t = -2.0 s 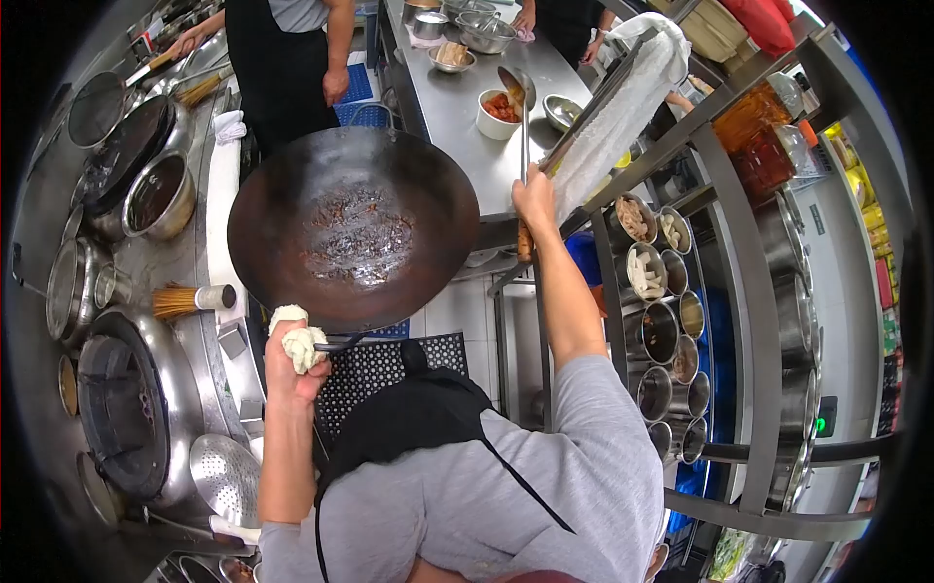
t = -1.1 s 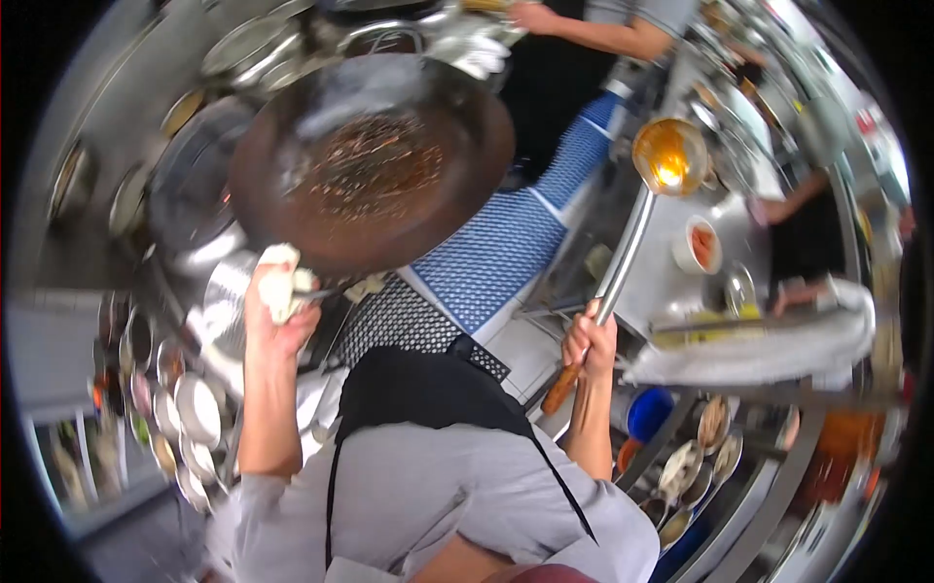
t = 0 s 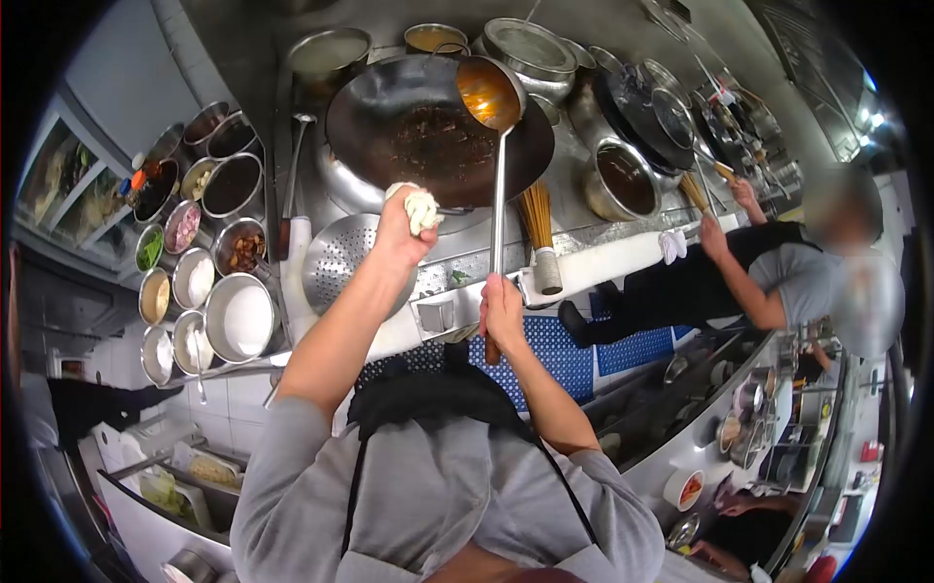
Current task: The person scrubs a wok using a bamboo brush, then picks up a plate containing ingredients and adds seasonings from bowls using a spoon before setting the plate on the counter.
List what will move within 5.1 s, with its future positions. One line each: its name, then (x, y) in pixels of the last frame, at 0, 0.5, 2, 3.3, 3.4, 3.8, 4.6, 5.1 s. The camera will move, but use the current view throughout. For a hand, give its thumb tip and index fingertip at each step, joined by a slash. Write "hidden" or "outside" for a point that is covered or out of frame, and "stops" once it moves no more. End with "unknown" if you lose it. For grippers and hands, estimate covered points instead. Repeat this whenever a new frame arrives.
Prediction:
large dark wok: (435, 133) (423, 128) (411, 131) stops
steel ladle with wooden handle: (499, 197) (488, 162) (461, 48) (454, 43) (443, 47) (452, 51) (531, 71) (550, 69)
folded white cloth: (419, 210) (427, 187) (459, 195) (454, 198) stops
left hand: (420, 189)/(420, 195) (427, 172)/(430, 180) (468, 209)/(454, 187) (463, 212)/(451, 190) (463, 211)/(450, 188) (465, 211)/(453, 189) (454, 213)/(440, 187) (465, 213)/(449, 189)
right hand: (495, 272)/(485, 294) (504, 223)/(498, 248) (453, 40)/(460, 43) (457, 57)/(464, 58) (450, 56)/(456, 59) (459, 69)/(462, 65) (525, 96)/(524, 95) (557, 69)/(558, 74)

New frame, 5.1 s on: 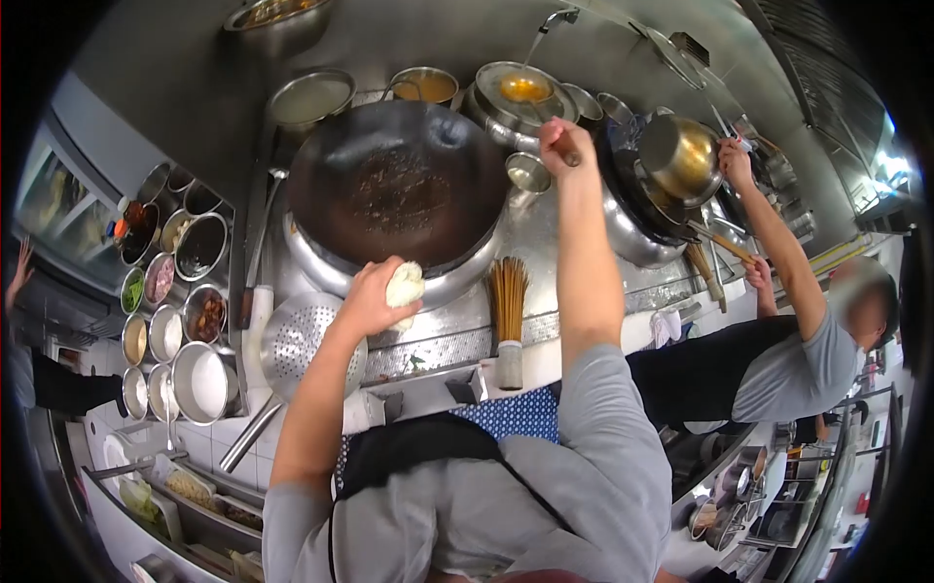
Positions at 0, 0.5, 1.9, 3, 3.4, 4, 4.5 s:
steel ladle with wooden handle: (544, 117) (470, 236) (500, 172) (540, 118) (501, 158) (359, 248) (352, 238)
folded white cloth: (404, 284) (388, 289) (380, 275) (286, 322) (366, 207) (340, 224) (332, 243)
bamboo wok brush: (508, 321) (508, 321) (508, 321) (508, 321) (508, 321) (507, 316) (441, 199)
left hand: (420, 304)/(405, 273) (398, 309)/(391, 275) (377, 257)/(386, 263) (290, 319)/(292, 298) (334, 190)/(389, 194) (324, 211)/(358, 213) (326, 220)/(342, 238)
right hand: (554, 116)/(555, 122) (502, 249)/(489, 252) (535, 178)/(522, 179) (545, 113)/(547, 118) (536, 155)/(532, 164) (499, 363)/(515, 340) (460, 246)/(465, 213)

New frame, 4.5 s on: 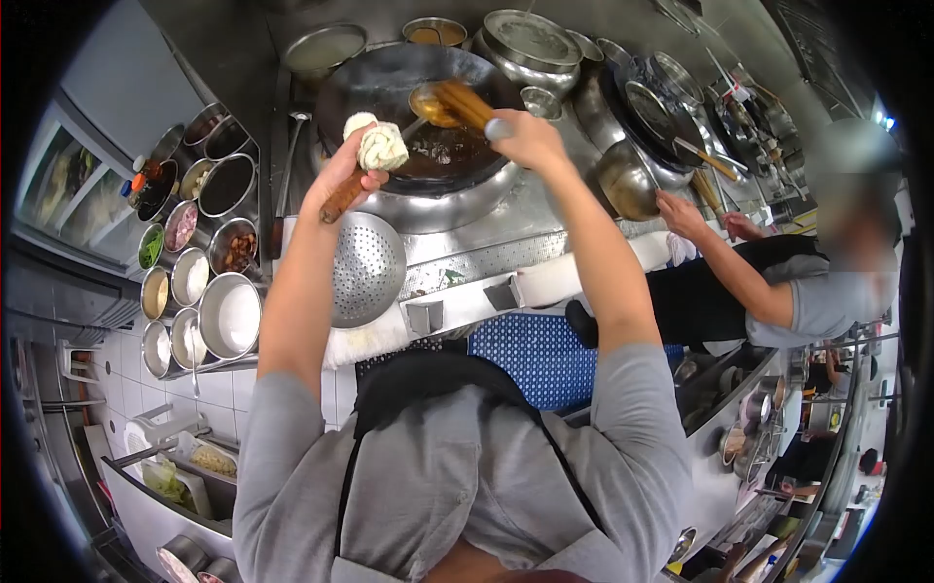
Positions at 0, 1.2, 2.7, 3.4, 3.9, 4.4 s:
steel ladle with wooden handle: (397, 138) (375, 144) (397, 155) (386, 148) (389, 155) (384, 146)
folded white cloth: (378, 144) (338, 149) (366, 161) (347, 150) (355, 155) (352, 143)
bamboo wok brush: (473, 111) (440, 113) (431, 113) (448, 117) (438, 118) (449, 130)
left hand: (372, 123)/(388, 139) (322, 138)/(354, 139) (351, 150)/(382, 144) (334, 131)/(366, 140) (336, 146)/(368, 138) (333, 129)/(371, 131)
right hand: (498, 143)/(498, 118) (465, 131)/(464, 120) (453, 128)/(451, 116) (470, 121)/(473, 114) (460, 117)/(459, 106) (474, 130)/(472, 123)

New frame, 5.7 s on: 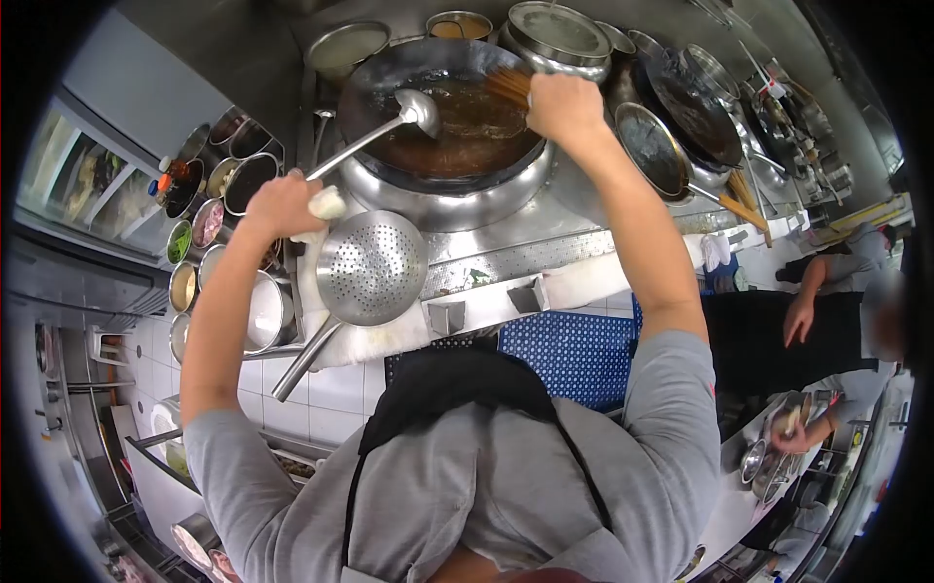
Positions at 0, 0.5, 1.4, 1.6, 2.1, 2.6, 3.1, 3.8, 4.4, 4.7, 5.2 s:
steel ladle with wooden handle: (356, 146) (345, 144) (357, 120) (352, 105) (356, 108) (346, 105) (345, 104) (358, 114) (358, 115) (371, 116) (379, 139)
folded white cloth: (324, 207) (321, 197) (318, 199) (316, 193) (348, 171) (335, 180) (355, 166) (332, 206) (329, 205) (349, 198) (378, 198)
bamboo wok brush: (520, 92) (444, 113) (528, 93) (532, 54) (474, 65) (506, 86) (481, 123) (508, 64) (529, 15) (488, 46) (477, 89)
left hand: (321, 226)/(314, 192) (308, 216)/(305, 188) (319, 210)/(308, 190) (321, 204)/(307, 184) (353, 185)/(336, 166) (349, 193)/(334, 174) (366, 172)/(353, 157) (333, 209)/(352, 187) (334, 209)/(346, 187) (341, 191)/(364, 179) (387, 197)/(387, 197)
right hand: (535, 107)/(541, 98) (475, 137)/(476, 119) (544, 94)/(555, 91) (553, 82)/(562, 74) (499, 112)/(512, 85) (534, 118)/(544, 99) (497, 130)/(507, 125) (556, 85)/(534, 92) (580, 42)/(584, 27) (512, 92)/(531, 77) (501, 121)/(512, 107)

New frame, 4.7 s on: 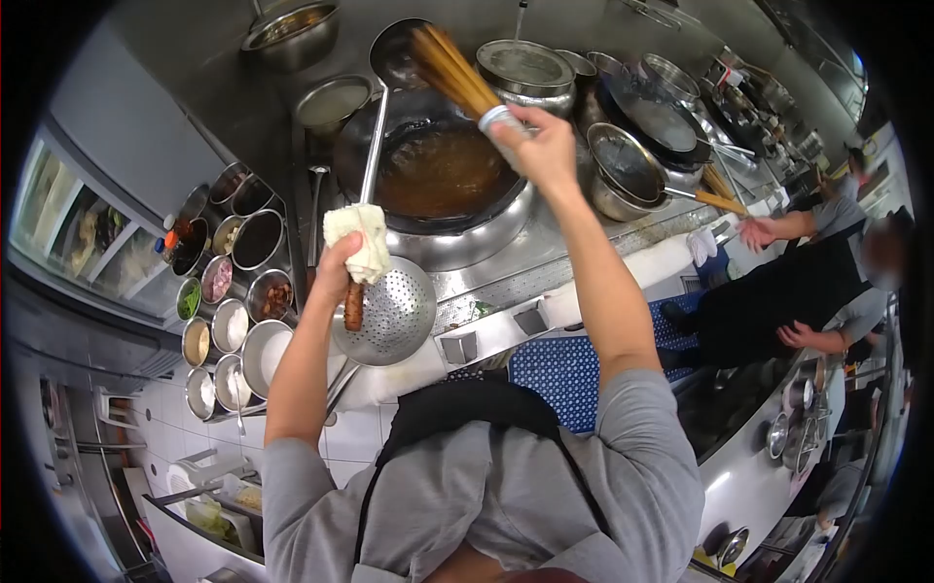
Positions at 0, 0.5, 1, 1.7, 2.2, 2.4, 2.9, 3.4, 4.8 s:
steel ladle with wooden handle: (372, 163) (379, 184) (407, 205) (389, 202) (379, 209) (339, 211) (336, 183) (472, 207) (565, 242)
folded white cloth: (359, 240) (385, 239) (385, 215) (375, 194) (381, 251) (324, 269) (341, 255) (448, 293) (484, 249)
bamboo wok brush: (468, 90) (462, 131) (448, 173) (460, 177) (476, 169) (491, 127) (478, 151) (558, 164) (461, 162)
left hand: (352, 234)/(370, 223) (395, 236)/(392, 238) (375, 196)/(399, 205) (355, 180)/(388, 183) (390, 252)/(379, 254) (324, 283)/(310, 262) (351, 263)/(329, 252) (442, 293)/(463, 272) (477, 259)/(471, 235)
right hand: (495, 128)/(508, 113) (487, 157)/(495, 143) (477, 186)/(474, 174) (493, 175)/(486, 166) (499, 180)/(498, 170) (516, 137)/(517, 124) (508, 189)/(515, 165) (588, 193)/(558, 195) (492, 182)/(487, 157)

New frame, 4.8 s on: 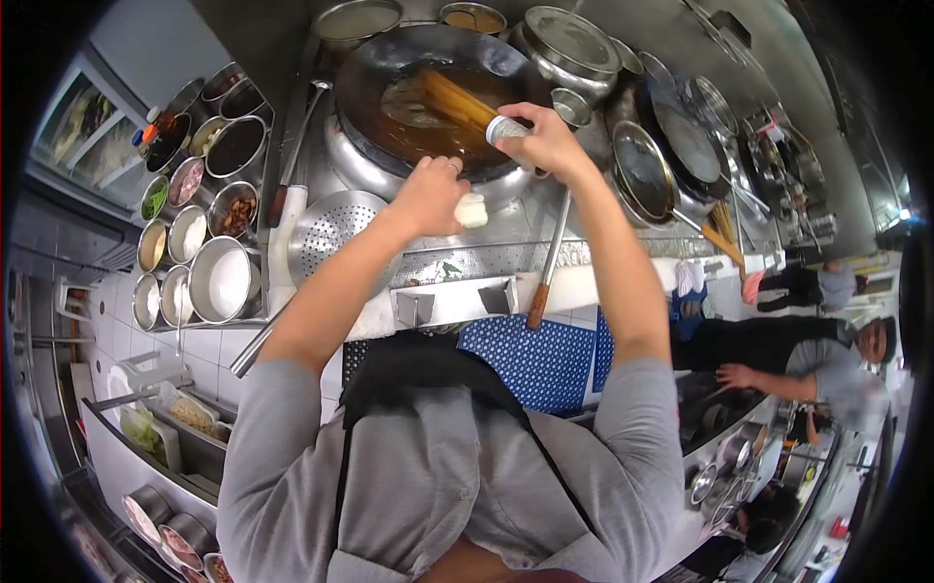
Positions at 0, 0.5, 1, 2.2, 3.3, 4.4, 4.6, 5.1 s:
folded white cloth: (470, 211) (472, 208) (464, 215) (430, 171) (330, 271) (326, 261) (324, 258) (345, 244)
bamboo wok brush: (474, 112) (406, 90) (398, 97) (468, 112) (419, 146) (457, 113) (458, 72) (427, 70)
left hand: (460, 220)/(461, 193) (464, 223)/(464, 192) (464, 229)/(463, 190) (435, 156)/(436, 160) (329, 254)/(348, 258) (321, 246)/(339, 246) (318, 240)/(337, 240) (336, 224)/(357, 230)
right hand: (502, 144)/(504, 115) (422, 106)/(422, 95) (406, 112)/(414, 99) (492, 134)/(490, 120) (447, 163)/(436, 133) (483, 139)/(481, 121) (474, 89)/(476, 77) (429, 85)/(437, 82)

